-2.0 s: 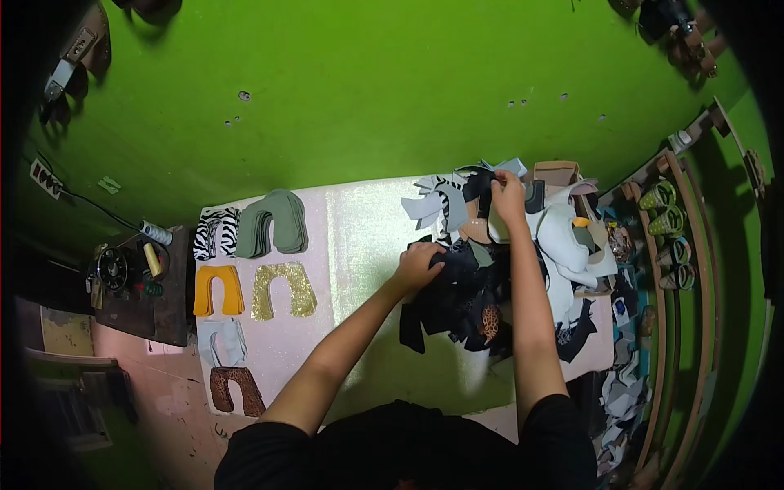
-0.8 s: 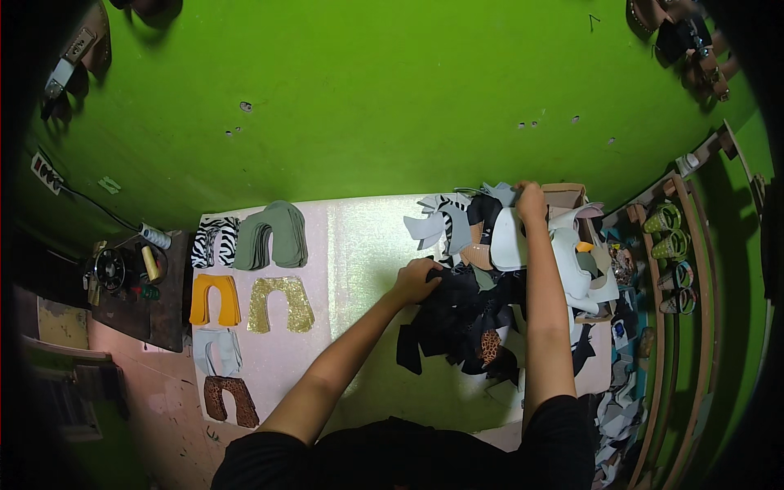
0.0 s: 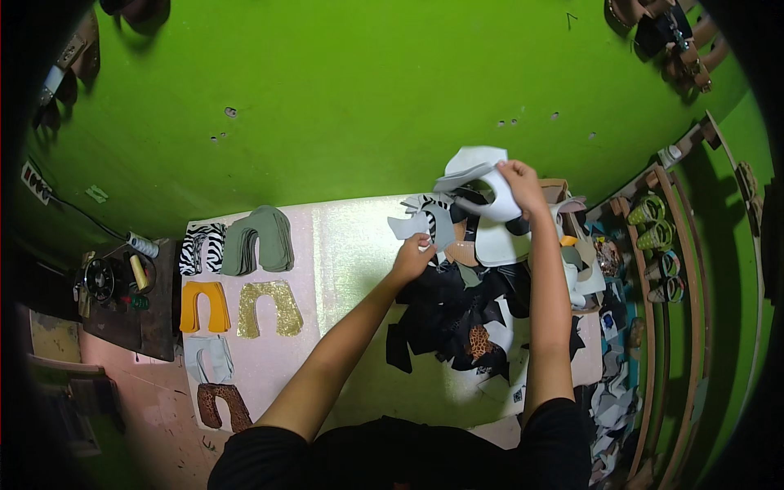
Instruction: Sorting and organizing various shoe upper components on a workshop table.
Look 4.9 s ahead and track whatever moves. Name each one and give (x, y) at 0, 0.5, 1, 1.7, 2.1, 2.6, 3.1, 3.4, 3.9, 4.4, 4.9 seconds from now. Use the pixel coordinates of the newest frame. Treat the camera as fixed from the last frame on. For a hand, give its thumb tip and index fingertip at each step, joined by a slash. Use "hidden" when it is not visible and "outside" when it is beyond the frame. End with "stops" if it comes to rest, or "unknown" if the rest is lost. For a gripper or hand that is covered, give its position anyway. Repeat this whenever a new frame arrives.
light gray U-shaped shoe upper: (441, 224) (420, 229) (399, 281) (388, 310) (384, 309) (377, 324) (357, 335) (348, 353) (346, 380) (323, 388) (310, 399)
light gray U-shaped shoe upper: (470, 165) (435, 234) (426, 274) (427, 272) (427, 272) (421, 263) (473, 261) (490, 249) (365, 354) (328, 384) (316, 386)
light gray U-shaped shoe upper: (496, 196) (456, 256) (455, 281) (459, 280) (456, 279) (458, 272) stops
left hand: (436, 248)/(428, 241) (431, 243)/(425, 236) (382, 295)/(377, 286) (386, 330)/(377, 315) (406, 317)/(390, 298) (373, 305)/(378, 298) (354, 321)/(363, 317) (354, 342)/(357, 324) (336, 349)/(355, 342) (312, 356)/(340, 358) (317, 387)/(328, 380)
right hand: (498, 163)/(495, 169) (456, 266)/(467, 246) (477, 276)/(489, 265) (477, 291)/(485, 280) (469, 289)/(479, 273) (424, 267)/(418, 253) (471, 242)/(472, 241) (491, 244)/(517, 204) (399, 334)/(398, 328) (342, 410)/(337, 407) (335, 378)/(339, 357)

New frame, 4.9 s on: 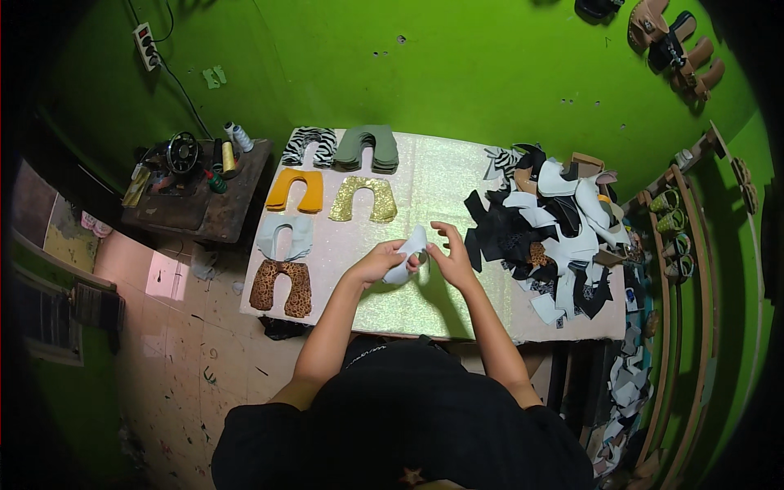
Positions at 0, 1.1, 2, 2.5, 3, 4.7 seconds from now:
light gray U-shaped shoe upper: (408, 252) (365, 264) (320, 252) (301, 237) (284, 220) (289, 224)
light gray U-shaped shoe upper: (413, 246) (373, 258) (326, 252) (305, 235) (285, 220) (289, 223)
left hand: (408, 254)/(418, 252) (371, 280)/(377, 272) (320, 266)/(331, 254) (293, 261)/(295, 252) (271, 237)/(265, 226) (464, 254)/(463, 242)
right hand: (429, 245)/(436, 227) (391, 250)/(389, 251) (358, 253)/(351, 253) (335, 240)/(332, 235) (313, 241)/(319, 240) (538, 230)/(537, 215)

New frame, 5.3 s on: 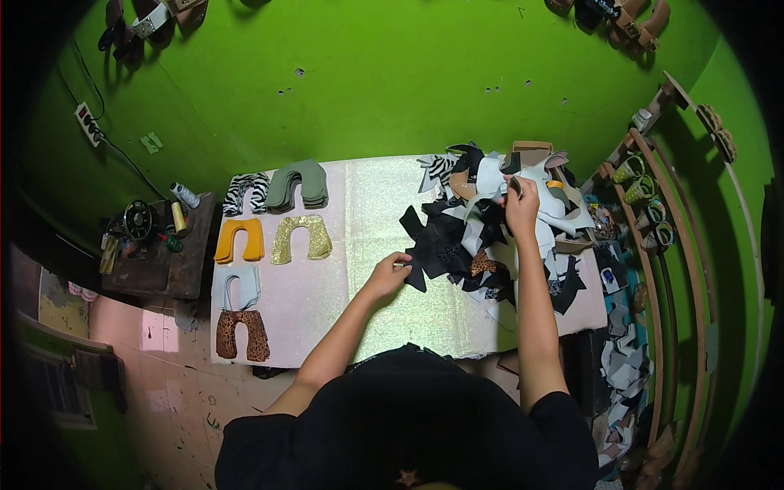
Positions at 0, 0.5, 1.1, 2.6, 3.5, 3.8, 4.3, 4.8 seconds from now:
light gray U-shaped shoe upper: (491, 179) (402, 259) (389, 277) (361, 297) (348, 300) (357, 301) (334, 308) (277, 292)
light gray U-shaped shoe upper: (464, 219) (464, 219) (465, 218) (357, 277) (350, 297) (362, 294) (336, 308) (281, 290)
left hand: (410, 268)/(410, 260) (405, 248)/(416, 252) (397, 263)/(402, 270) (354, 280)/(374, 273) (355, 275)/(375, 283) (358, 277)/(370, 293) (338, 278)/(353, 289) (280, 282)/(295, 283)
right hand: (512, 187)/(507, 179) (421, 282)/(420, 272) (462, 236)/(479, 227) (372, 284)/(365, 271) (380, 262)/(376, 251) (372, 276)/(369, 266) (348, 277)/(348, 259) (305, 286)/(299, 281)

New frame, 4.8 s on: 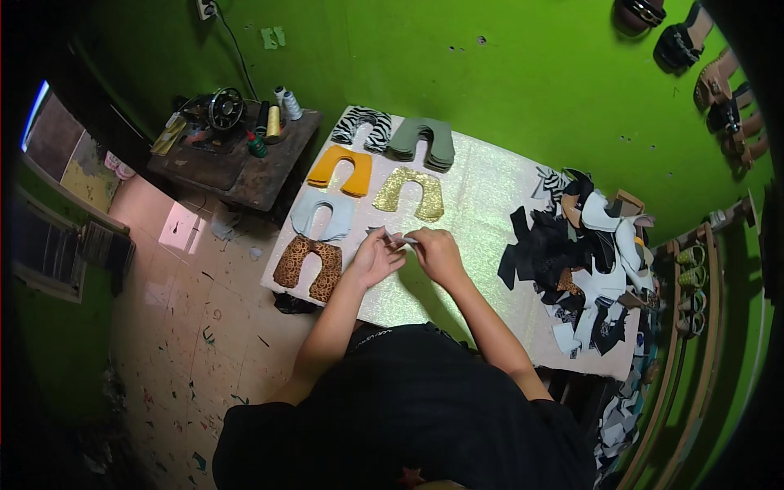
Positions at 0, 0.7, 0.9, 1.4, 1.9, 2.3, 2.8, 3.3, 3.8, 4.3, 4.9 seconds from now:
light gray U-shaped shoe upper: (392, 239) (375, 194) (347, 207) (325, 208) (323, 205) stops
light gray U-shaped shoe upper: (397, 239) (377, 192) (350, 206) (325, 207) (323, 204) stops
black textured shoe upper: hidden hidden hidden hidden hidden hidden hidden (534, 264) (555, 270) (535, 264) (473, 256)
left hand: (381, 229)/(395, 236) (367, 231)/(368, 223) (328, 217)/(332, 217) (303, 229)/(299, 227) (303, 227)/(298, 225) (305, 226)/(291, 217) (408, 253)/(404, 238) (475, 274)/(475, 263) (493, 274)/(492, 262) (526, 272)/(527, 254) (480, 248)/(483, 256)
right hand: (416, 244)/(411, 236) (394, 191)/(398, 183) (369, 213)/(372, 206) (349, 223)/(357, 219) (350, 221)/(360, 214) (352, 231)/(363, 225) (431, 249)/(431, 246) (521, 276)/(524, 265) (562, 271)/(565, 261) (538, 269)/(542, 255) (528, 261)/(529, 254)

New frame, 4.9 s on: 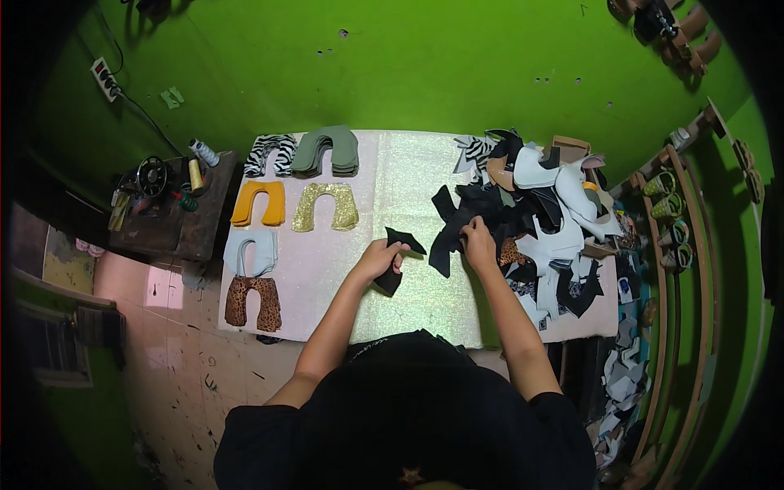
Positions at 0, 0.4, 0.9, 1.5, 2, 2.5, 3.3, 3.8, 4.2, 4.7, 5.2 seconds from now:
black textured shoe upper: (397, 254) (389, 244) (376, 250) (363, 298) (348, 289) (345, 281) (334, 264) (327, 248) (324, 247) stops
black textured shoe upper: (447, 241) (472, 229) (441, 247) (388, 282) (358, 282) (350, 278) (336, 262) (328, 247) (324, 245) stops
left hand: (400, 244)/(408, 251) (383, 252)/(399, 245) (377, 251)/(388, 239) (370, 278)/(383, 293) (353, 294)/(362, 292) (338, 281)/(351, 285) (317, 279)/(330, 274) (310, 260)/(308, 250) (305, 267)/(307, 251) (315, 264)/(304, 249) (402, 257)/(396, 238)
right hand: (465, 240)/(465, 233) (487, 214)/(481, 213) (454, 243)/(447, 227) (373, 284)/(362, 261) (354, 288)/(332, 250) (360, 267)/(350, 243) (354, 256)/(357, 256) (352, 257)/(358, 258) (351, 254)/(359, 253) (354, 260)/(365, 247) (479, 230)/(494, 215)

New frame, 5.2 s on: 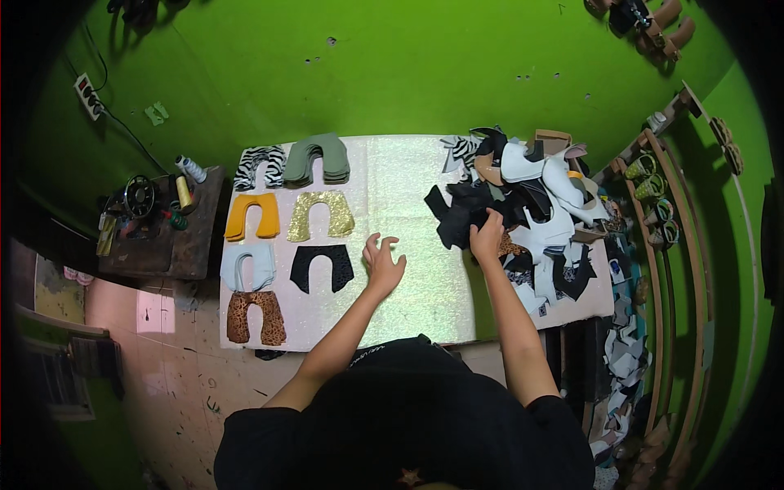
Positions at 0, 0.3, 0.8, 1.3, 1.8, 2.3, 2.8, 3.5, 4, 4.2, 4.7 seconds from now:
black U-shaped shoe upper: (459, 225) (460, 226) (429, 251) (421, 258) (408, 244) (399, 245) (402, 278) (384, 279) (355, 282) (346, 277) (324, 258)
black U-shaped shoe upper: hidden hidden (458, 223) (458, 223) (459, 223) (449, 224) (420, 249) (396, 251) (360, 276) (352, 273) (333, 250)
left hand: (403, 258)/(395, 240) (426, 252)/(423, 239) (426, 247)/(427, 253) (419, 267)/(409, 250) (396, 242)/(405, 248) (396, 246)/(403, 236) (402, 246)/(420, 254) (390, 267)/(397, 264) (353, 269)/(322, 255) (344, 266)/(317, 253) (298, 263)/(313, 256)
right hand: (474, 227)/(488, 210) (473, 226)/(475, 221) (435, 273)/(430, 264) (478, 230)/(482, 218) (480, 219)/(483, 215) (462, 224)/(459, 218) (419, 254)/(416, 241) (397, 254)/(395, 232) (359, 292)/(354, 259) (354, 282)/(348, 260) (330, 254)/(329, 257)

